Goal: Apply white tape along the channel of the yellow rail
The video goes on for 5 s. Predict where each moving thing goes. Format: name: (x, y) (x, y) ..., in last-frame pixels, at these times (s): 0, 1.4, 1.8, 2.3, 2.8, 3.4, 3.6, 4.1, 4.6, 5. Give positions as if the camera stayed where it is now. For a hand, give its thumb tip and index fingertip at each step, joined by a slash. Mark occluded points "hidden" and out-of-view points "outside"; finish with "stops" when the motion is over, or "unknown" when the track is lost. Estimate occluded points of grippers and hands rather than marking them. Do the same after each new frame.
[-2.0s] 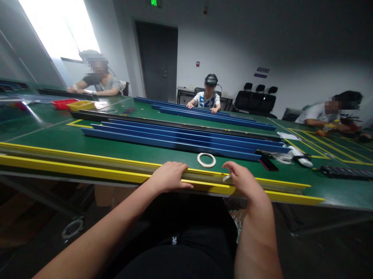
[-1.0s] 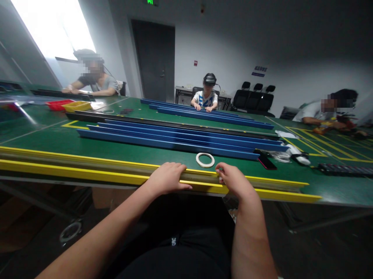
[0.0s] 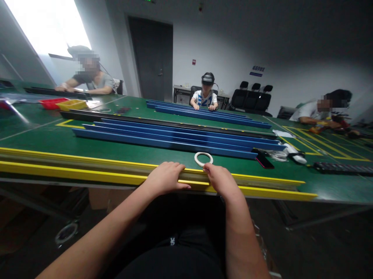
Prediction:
white tape backing strip: hidden (228, 178) (232, 179) hidden hidden hidden hidden (233, 179) (239, 182) (238, 181)
right hand: (206, 170)/(206, 172) (226, 173)/(232, 175) (232, 174)/(230, 171) (227, 167)/(230, 173) (224, 170)/(223, 172) (224, 170)/(223, 171) (225, 171)/(223, 172) (232, 170)/(230, 170) (239, 172)/(236, 172) (234, 170)/(237, 175)

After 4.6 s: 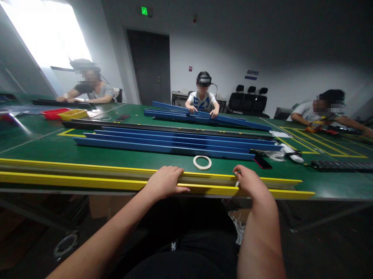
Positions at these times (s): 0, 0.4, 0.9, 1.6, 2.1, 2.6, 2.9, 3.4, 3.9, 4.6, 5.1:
white tape backing strip: (237, 183) (236, 182) (233, 177) (231, 174) (230, 175) (234, 173) (238, 170) (235, 170) (223, 173) (242, 171) (254, 172)
right hand: (237, 174)/(234, 173) (231, 171)/(234, 176) (226, 178)/(234, 179) (239, 176)/(233, 176) (226, 171)/(235, 176) (235, 171)/(229, 168) (231, 166)/(233, 172) (227, 167)/(230, 173) (221, 168)/(222, 175) (238, 162)/(240, 170) (251, 168)/(246, 167)

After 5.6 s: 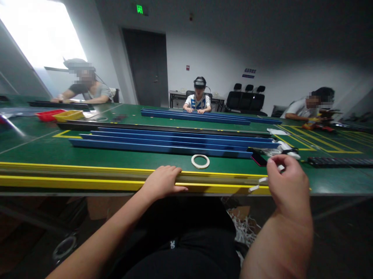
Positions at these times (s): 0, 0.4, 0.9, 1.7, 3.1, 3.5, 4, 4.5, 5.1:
white tape backing strip: (260, 182) (258, 181) (247, 184) (236, 190) (244, 176) hidden hidden hidden hidden
right hand: (271, 162)/(270, 161) (263, 158)/(262, 163) (241, 163)/(239, 164) (226, 165)/(225, 171) (244, 160)/(241, 162) (243, 160)/(241, 163) (234, 160)/(231, 161) (225, 161)/(225, 165) (237, 160)/(239, 171)

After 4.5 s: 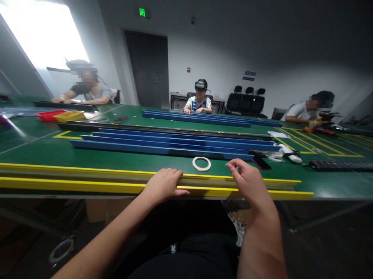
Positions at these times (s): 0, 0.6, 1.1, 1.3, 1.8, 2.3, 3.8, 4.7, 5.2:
right hand: (228, 165)/(227, 169) (240, 164)/(242, 175) (250, 167)/(240, 158) (250, 169)/(239, 160) (244, 170)/(234, 163) (216, 176)/(207, 172) (206, 183)/(197, 182) (240, 173)/(235, 168) (276, 182)/(271, 175)

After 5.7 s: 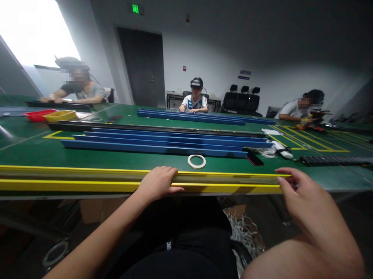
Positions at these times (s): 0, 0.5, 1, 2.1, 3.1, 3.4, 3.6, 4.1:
right hand: (279, 178)/(277, 172) (289, 179)/(289, 176) (293, 177)/(290, 177) (202, 170)/(204, 173) (188, 180)/(196, 188) (198, 167)/(197, 168) (198, 170)/(196, 170) (195, 166)/(198, 172)

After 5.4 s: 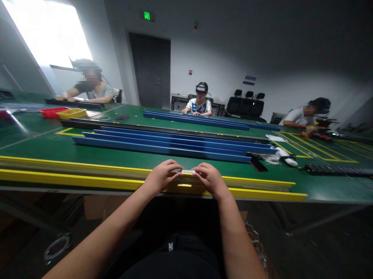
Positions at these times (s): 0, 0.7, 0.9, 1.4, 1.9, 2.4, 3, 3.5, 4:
long yellow channel rail: (142, 178) (143, 178) (145, 179) (160, 180) (172, 178) (170, 179) (203, 181) stops
white tape roll: (188, 171) (190, 171) (192, 171) (207, 172) (217, 174) (188, 170) (225, 173) (216, 173) (188, 171)
left hand: (182, 174)/(183, 171) (179, 173)/(178, 174) (181, 174)/(178, 176) (197, 176)/(195, 177) (212, 175)/(210, 176) (165, 171)/(163, 173) (210, 174)/(206, 175) (198, 176)/(198, 176) (164, 170)/(163, 170)
right hand: (194, 174)/(191, 172) (189, 180)/(195, 175) (189, 178)/(196, 177) (206, 179)/(213, 180) (220, 178)/(225, 178) (178, 176)/(185, 174) (221, 180)/(225, 179) (211, 178)/(216, 177) (179, 184)/(190, 178)

